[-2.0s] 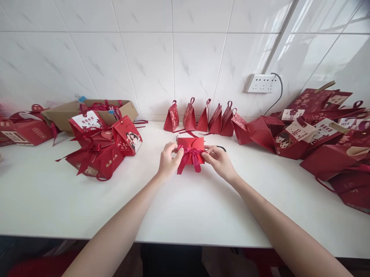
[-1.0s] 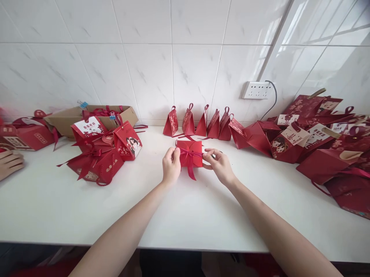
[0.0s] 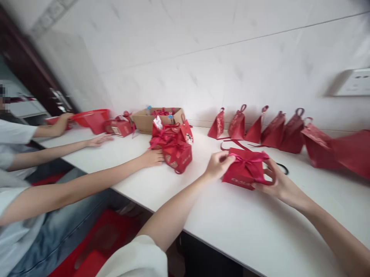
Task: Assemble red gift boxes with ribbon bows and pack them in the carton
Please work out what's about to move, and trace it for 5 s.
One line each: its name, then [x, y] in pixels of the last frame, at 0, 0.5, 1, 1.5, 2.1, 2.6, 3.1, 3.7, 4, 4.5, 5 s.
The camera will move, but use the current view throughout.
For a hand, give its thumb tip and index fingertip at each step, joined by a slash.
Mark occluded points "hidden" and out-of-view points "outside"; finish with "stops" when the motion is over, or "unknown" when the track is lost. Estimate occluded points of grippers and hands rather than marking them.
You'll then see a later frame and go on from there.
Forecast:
red gift box with ribbon bow and patterned border: [245, 168] [245, 170] [246, 160] [248, 157] [248, 158] [247, 160] [245, 161] [244, 158] stops
red gift box with bow, gold emblem and red cord handle: [178, 155] [178, 155] [178, 155] [178, 155] [178, 155] [181, 164] [169, 149] stops
left hand: [235, 154]/[227, 163] [245, 166]/[232, 160] [244, 166]/[236, 155] [239, 161]/[237, 163] [175, 158]/[166, 144] [177, 168]/[154, 152] [172, 155]/[152, 143] [238, 149]/[232, 140] [236, 152]/[232, 149] [232, 150]/[230, 155] [235, 153]/[230, 151]
right hand: [250, 180]/[254, 152] [244, 180]/[250, 159] [248, 180]/[263, 148] [250, 173]/[266, 146] [250, 170]/[264, 147] [249, 171]/[262, 148] [247, 172]/[259, 148] [247, 177]/[259, 146] stops

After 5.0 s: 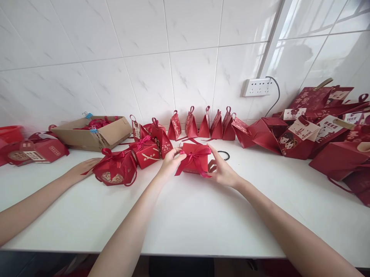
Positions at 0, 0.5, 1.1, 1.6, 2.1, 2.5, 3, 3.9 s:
red gift box with ribbon bow and patterned border: [194, 159] [201, 153] [215, 149] [209, 152] [192, 159] [197, 155] [196, 158] [195, 159]
left hand: [187, 154]/[184, 153] [180, 152]/[180, 147] [191, 154]/[197, 155] [185, 153]/[196, 149] [177, 147]/[184, 145] [188, 152]/[185, 153] [188, 155]/[187, 154] [191, 157]/[185, 155]
right hand: [202, 174]/[204, 143] [211, 153]/[207, 152] [225, 144]/[209, 150] [227, 146]/[205, 153] [201, 176]/[204, 147] [206, 168]/[213, 142] [210, 162]/[204, 148] [203, 168]/[206, 150]

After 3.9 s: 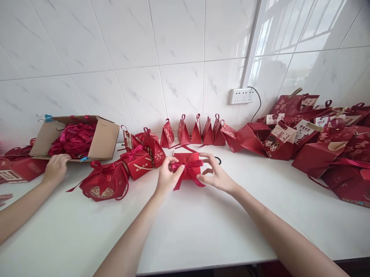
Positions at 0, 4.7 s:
right hand: [195, 176]/[198, 157] outside

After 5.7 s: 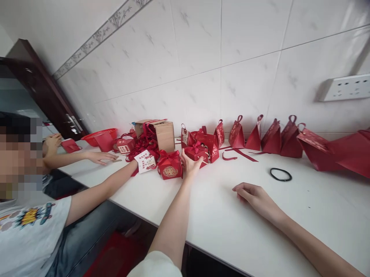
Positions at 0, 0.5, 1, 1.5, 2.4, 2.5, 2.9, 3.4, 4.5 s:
red gift box with bow and gold cord handle: [197, 155] [246, 166] [257, 182] [246, 170] [251, 168] [251, 170] [249, 170] [248, 171] [256, 169]
left hand: [201, 157]/[184, 149] [245, 180]/[227, 151] [227, 158]/[228, 160] [240, 167]/[235, 157] [241, 169]/[232, 162] [236, 164]/[231, 167] [235, 162]/[229, 169] [232, 161]/[230, 168] [223, 156]/[223, 160]
right hand: [235, 189]/[235, 196] [268, 169]/[258, 170] [272, 174]/[264, 171] [271, 163]/[269, 166] [264, 167]/[267, 177] [263, 167]/[267, 178] [265, 169]/[271, 179] [265, 169]/[273, 179] [277, 163]/[255, 164]

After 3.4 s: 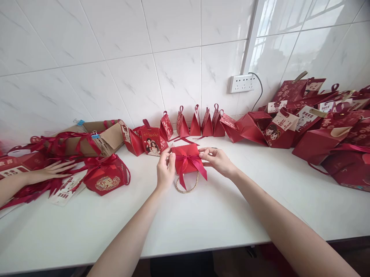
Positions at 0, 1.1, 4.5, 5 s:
left hand: [174, 153]/[174, 160] [167, 150]/[169, 154] unknown
right hand: [199, 153]/[206, 160] [206, 146]/[194, 151] unknown

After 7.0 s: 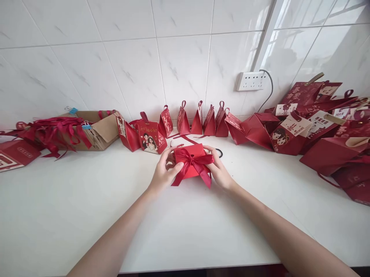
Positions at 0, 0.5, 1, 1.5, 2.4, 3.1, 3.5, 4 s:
red gift box with bow, gold emblem and red cord handle: [190, 162] [188, 166] [188, 163] [189, 161] [188, 162] [183, 167] [190, 167] [210, 149]
left hand: [183, 162]/[178, 149] [180, 163]/[177, 149] [173, 159]/[169, 168] unknown
right hand: [202, 156]/[201, 150] [203, 157]/[204, 165] [202, 153]/[206, 165] [205, 150]/[205, 162] [203, 152]/[206, 162] [190, 180]/[194, 145] [196, 161]/[200, 146] [217, 146]/[211, 150]

